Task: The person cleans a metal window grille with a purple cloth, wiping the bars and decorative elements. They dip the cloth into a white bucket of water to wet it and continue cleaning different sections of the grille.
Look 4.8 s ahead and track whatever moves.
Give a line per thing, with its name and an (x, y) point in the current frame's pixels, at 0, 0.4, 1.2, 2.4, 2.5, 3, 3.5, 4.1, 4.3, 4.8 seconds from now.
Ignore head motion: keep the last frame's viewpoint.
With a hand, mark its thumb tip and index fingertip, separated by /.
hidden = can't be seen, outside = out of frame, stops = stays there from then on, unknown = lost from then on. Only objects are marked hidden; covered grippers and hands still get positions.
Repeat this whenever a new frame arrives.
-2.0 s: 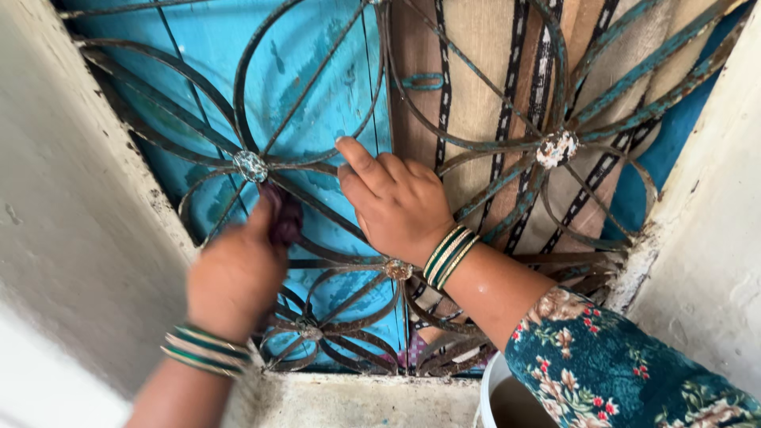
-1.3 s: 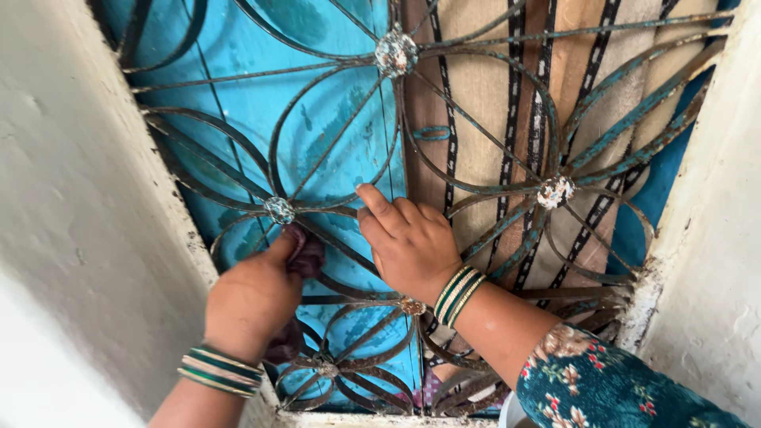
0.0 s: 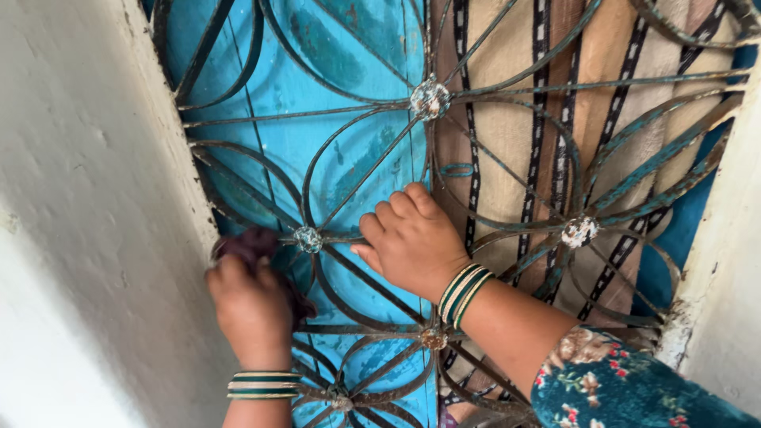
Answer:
purple cloth: (252, 247) (203, 170) (226, 189) (208, 158) (220, 158) (226, 160) (238, 172) (238, 167) (273, 208) (257, 261)
left hand: (263, 262)/(244, 262) (208, 197)/(197, 170) (231, 214)/(232, 210) (211, 175)/(203, 176) (228, 180)/(220, 173) (213, 180)/(213, 172) (230, 181)/(227, 177) (240, 189)/(240, 183) (274, 223)/(265, 216) (257, 260)/(248, 255)
right hand: (357, 249)/(377, 229) (357, 249)/(378, 229) (356, 249)/(377, 230) (346, 163)/(342, 116) (339, 157)/(340, 118) (354, 149)/(341, 122) (349, 154)/(333, 116) (348, 154)/(334, 113) (347, 153)/(332, 113) (328, 235)/(294, 175)

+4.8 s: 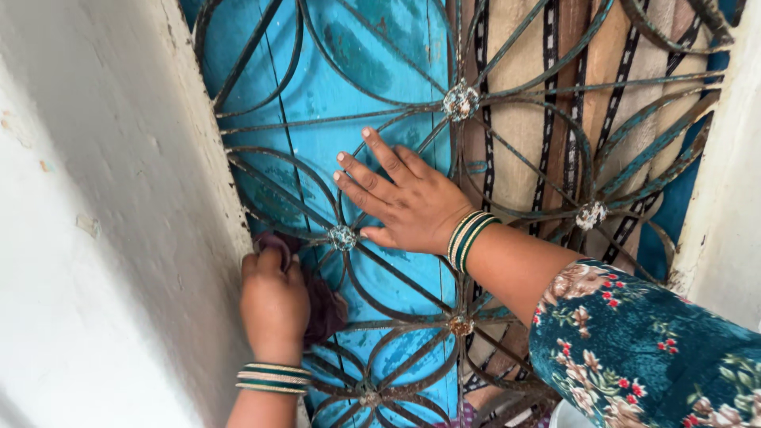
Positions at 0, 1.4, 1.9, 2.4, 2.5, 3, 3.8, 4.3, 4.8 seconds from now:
purple cloth: (291, 262) (293, 253) (291, 256) (277, 251) (286, 254) (280, 292) (308, 276) (303, 277) (293, 305)
left hand: (292, 260)/(282, 257) (306, 253)/(287, 259) (303, 261)/(284, 264) (293, 259)/(277, 263) (302, 264)/(290, 261) (295, 303)/(271, 294) (308, 271)/(294, 273) (303, 273)/(290, 272) (302, 316)/(292, 313)
right hand: (368, 230)/(340, 174) (359, 228)/(337, 191) stops

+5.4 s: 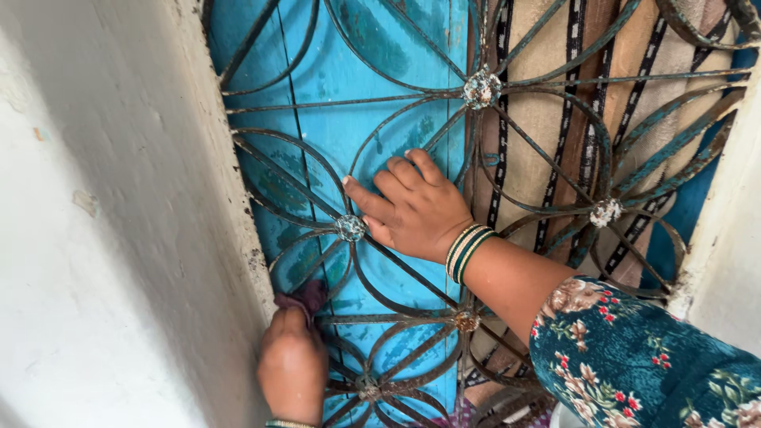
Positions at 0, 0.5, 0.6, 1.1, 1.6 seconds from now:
purple cloth: (304, 300) (326, 287) (310, 298) (332, 264) (317, 266)
left hand: (314, 318)/(298, 297) (330, 308)/(320, 289) (308, 320)/(304, 292) (342, 264)/(333, 256) (314, 287)/(314, 278)

